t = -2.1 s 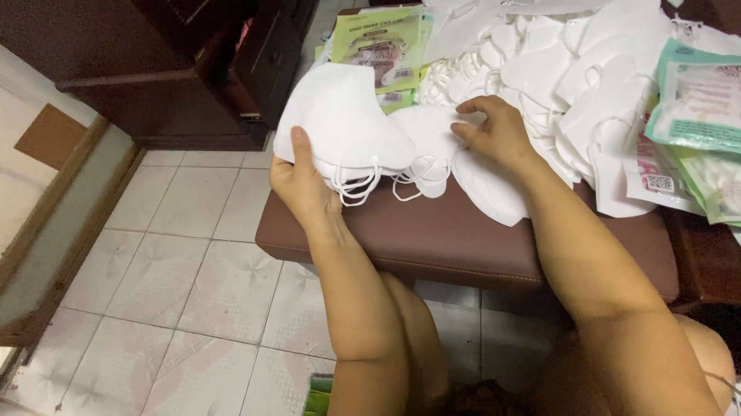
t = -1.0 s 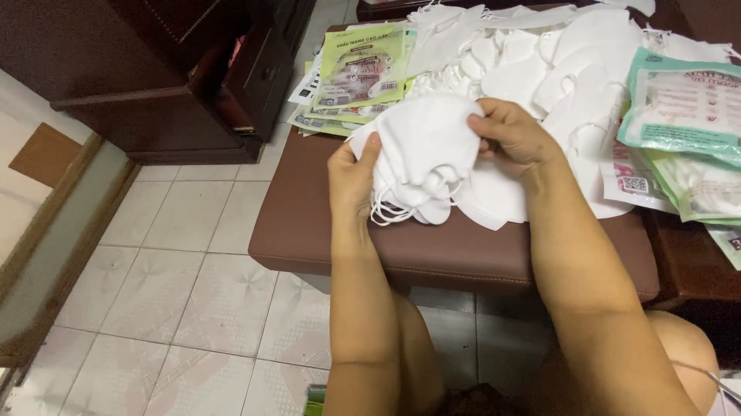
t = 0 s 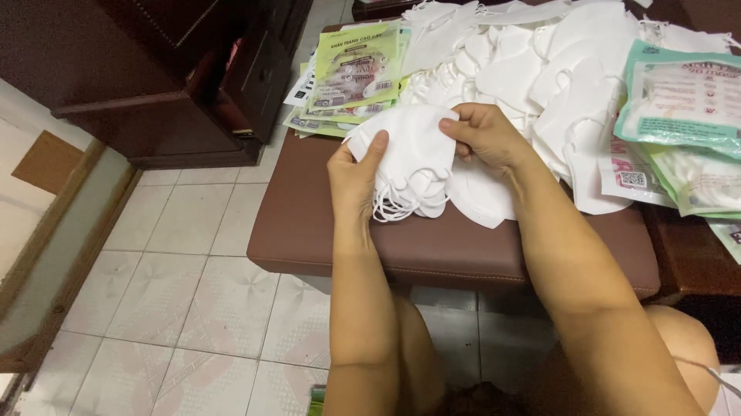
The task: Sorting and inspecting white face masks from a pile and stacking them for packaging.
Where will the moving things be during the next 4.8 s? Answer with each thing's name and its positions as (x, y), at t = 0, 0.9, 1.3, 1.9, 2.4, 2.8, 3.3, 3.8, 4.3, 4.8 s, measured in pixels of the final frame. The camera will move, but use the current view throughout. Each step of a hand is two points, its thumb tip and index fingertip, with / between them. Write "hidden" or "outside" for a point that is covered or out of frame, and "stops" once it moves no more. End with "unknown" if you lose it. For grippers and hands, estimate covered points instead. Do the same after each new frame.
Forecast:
stack of white face masks: (402, 156) (392, 146) (406, 160) (392, 168) (392, 150) (403, 151) (418, 168) (425, 162) (424, 156) (394, 137)
white face mask: hidden (481, 165) (483, 122) (491, 98) (493, 86) (482, 84) (463, 111) (456, 124) (441, 135) (398, 132)
left hand: (385, 133)/(376, 140) (368, 135)/(359, 126) (389, 146)/(380, 131) (373, 152)/(370, 141) (364, 143)/(355, 127) (369, 154)/(340, 116) (382, 165)/(397, 153) (407, 138)/(407, 134) (398, 139)/(398, 137) (366, 135)/(331, 115)
right hand: (438, 123)/(444, 129) (474, 137)/(479, 131) (504, 87)/(512, 53) (523, 76)/(531, 67) (536, 66)/(527, 67) (529, 69)/(516, 65) (501, 91)/(500, 79) (485, 102)/(490, 92) (476, 102)/(475, 108) (480, 126)/(483, 122)

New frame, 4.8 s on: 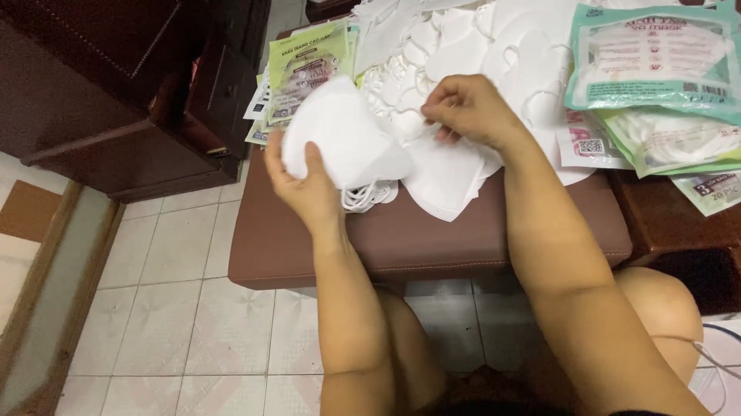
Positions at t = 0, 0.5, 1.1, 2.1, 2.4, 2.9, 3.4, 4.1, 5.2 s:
stack of white face masks: (342, 139) (335, 136) (341, 137) (343, 136) (343, 137) (338, 135) (361, 135) (379, 148) (346, 132)
white face mask: (443, 173) (443, 173) (449, 178) (451, 187) (455, 189) (447, 162) (423, 112) (401, 119) hidden
left hand: (312, 141)/(273, 127) (305, 148)/(300, 136) (313, 148)/(308, 136) (314, 146)/(309, 134) (313, 146)/(309, 135) (309, 146)/(305, 134) (346, 137)/(339, 127) (356, 136)/(371, 124) (316, 133)/(317, 133)
right hand: (426, 114)/(430, 110) (444, 153)/(441, 120) (448, 148)/(447, 121) (446, 166)/(437, 148) (446, 166)/(436, 148) (446, 117)/(440, 115) (441, 84)/(437, 77) (437, 76)/(436, 68) (430, 167)/(422, 155)

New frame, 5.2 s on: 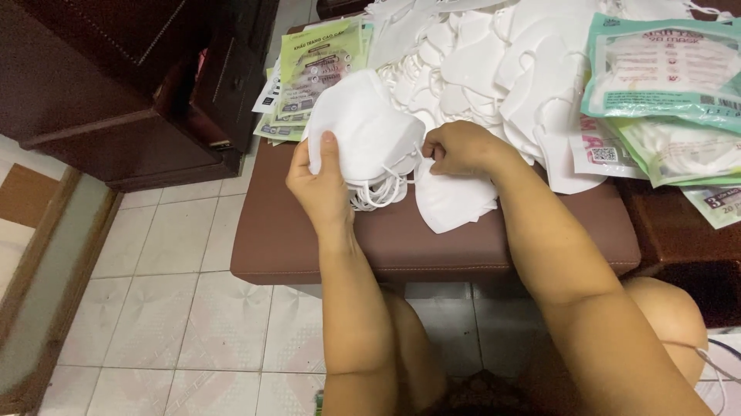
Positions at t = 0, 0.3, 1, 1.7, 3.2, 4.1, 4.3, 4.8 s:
stack of white face masks: (359, 133) (348, 133) (391, 149) (317, 119) (342, 138) (345, 133) (371, 149) (376, 146)
white face mask: (454, 194) (452, 156) (411, 132) hidden hidden hidden hidden hidden
white face mask: hidden (441, 212) (441, 212) (444, 211) (463, 208) (492, 123) (472, 131) (396, 141)
left hand: (329, 133)/(330, 133) (320, 134)/(320, 132) (364, 135)/(377, 134) (280, 139)/(284, 138) (304, 150)/(299, 141) (308, 148)/(307, 148) (344, 149)/(338, 143) (338, 148)/(332, 142)
right hand: (439, 171)/(431, 159) (459, 121)/(456, 108) (433, 90)/(436, 75) (432, 191)/(429, 169) (429, 195)/(431, 168) (485, 76)/(478, 67) (467, 88)/(469, 86) (436, 115)/(442, 113)

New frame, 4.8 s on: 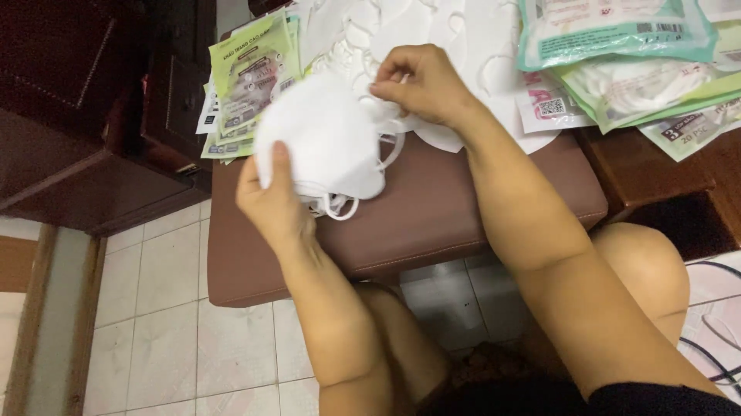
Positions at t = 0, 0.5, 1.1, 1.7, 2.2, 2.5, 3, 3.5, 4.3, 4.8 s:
stack of white face masks: (318, 139) (287, 138) (287, 135) (296, 142) (305, 144) (313, 147) (341, 150) (306, 142) (336, 142) (337, 143)
white face mask: (438, 129) (400, 112) (412, 146) (411, 147) (394, 95) (396, 60) (343, 129) hidden hidden hidden
white face mask: hidden hidden hidden hidden hidden hidden hidden (394, 96) (399, 115) (398, 117)
left hand: (278, 150)/(272, 144) (239, 151)/(240, 156) (239, 149)/(240, 154) (264, 147)/(234, 136) (276, 158)/(271, 144) (285, 161)/(284, 145) (304, 135)/(305, 133) (273, 151)/(270, 147) (302, 144)/(303, 144) (303, 144)/(302, 144)
right hand: (375, 91)/(381, 88) (430, 127)/(425, 116) (403, 144)/(389, 117) (395, 134)/(393, 116) (397, 66)/(408, 60) (438, 1)/(444, 38) (353, 89)/(352, 100) (401, 104)/(405, 62) (402, 115)/(403, 78) (393, 112)/(410, 89)

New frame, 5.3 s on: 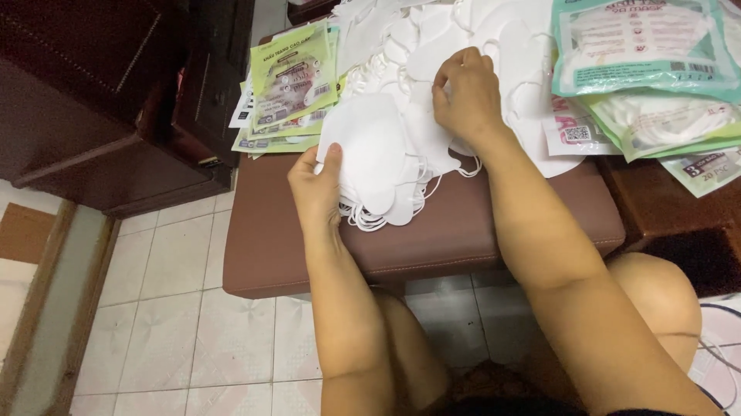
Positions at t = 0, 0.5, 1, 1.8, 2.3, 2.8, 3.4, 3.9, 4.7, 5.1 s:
stack of white face masks: (366, 153) (366, 152) (369, 153) (371, 151) (375, 151) (358, 146) (335, 144) (290, 144) (285, 137) (285, 136)
white face mask: (428, 133) (429, 134) (420, 64) (372, 134) hidden hidden hidden hidden hidden hidden
white face mask: hidden hidden hidden (430, 60) (428, 62) (415, 59) (339, 129) hidden hidden hidden
left hand: (334, 149)/(333, 147) (332, 146)/(332, 143) (338, 150)/(335, 148) (338, 146)/(337, 144) (341, 146)/(334, 144) (328, 143)/(317, 132) (293, 143)/(301, 133) (275, 156)/(249, 135) (268, 156)/(263, 142) (272, 158)/(266, 140)
right hand: (442, 90)/(441, 91) (431, 134)/(432, 113) (442, 51)/(445, 58) (428, 93)/(435, 61) (436, 81)/(441, 70) (433, 66)/(433, 53) (361, 141)/(372, 148) (383, 127)/(389, 112) (390, 146)/(392, 126) (395, 159)/(394, 148)

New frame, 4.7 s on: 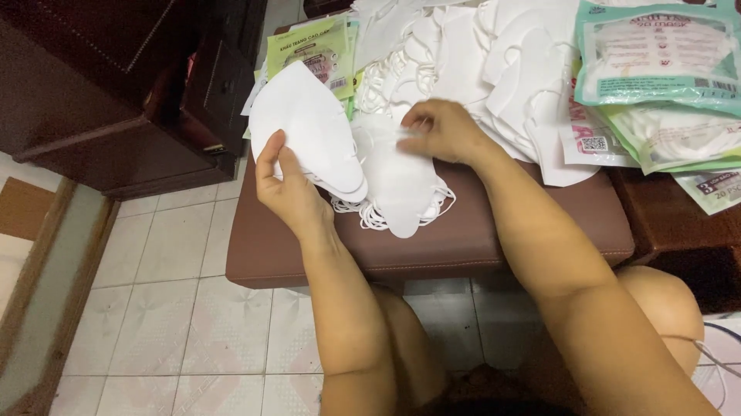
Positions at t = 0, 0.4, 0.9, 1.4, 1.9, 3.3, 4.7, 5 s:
stack of white face masks: (303, 129) (303, 129) (362, 150) (316, 141) (319, 144) (321, 141) (361, 131) (355, 138)
white face mask: (399, 176) (401, 178) (392, 138) (317, 133) hidden hidden hidden hidden
white face mask: hidden hidden hidden (401, 179) (399, 177) (332, 130) hidden hidden
left hand: (284, 147)/(280, 132) (288, 149)/(284, 131) (337, 146)/(350, 132) (295, 144)/(278, 133) (305, 157)/(310, 135) (301, 142)/(286, 133) (341, 134)/(338, 127) (336, 141)/(333, 130)
right hand: (405, 146)/(408, 126) (408, 160)/(408, 148) (415, 101)/(418, 95) (398, 158)/(401, 134) (401, 161)/(405, 143) (409, 158)/(413, 130) (406, 155)/(413, 127) (398, 163)/(404, 144)

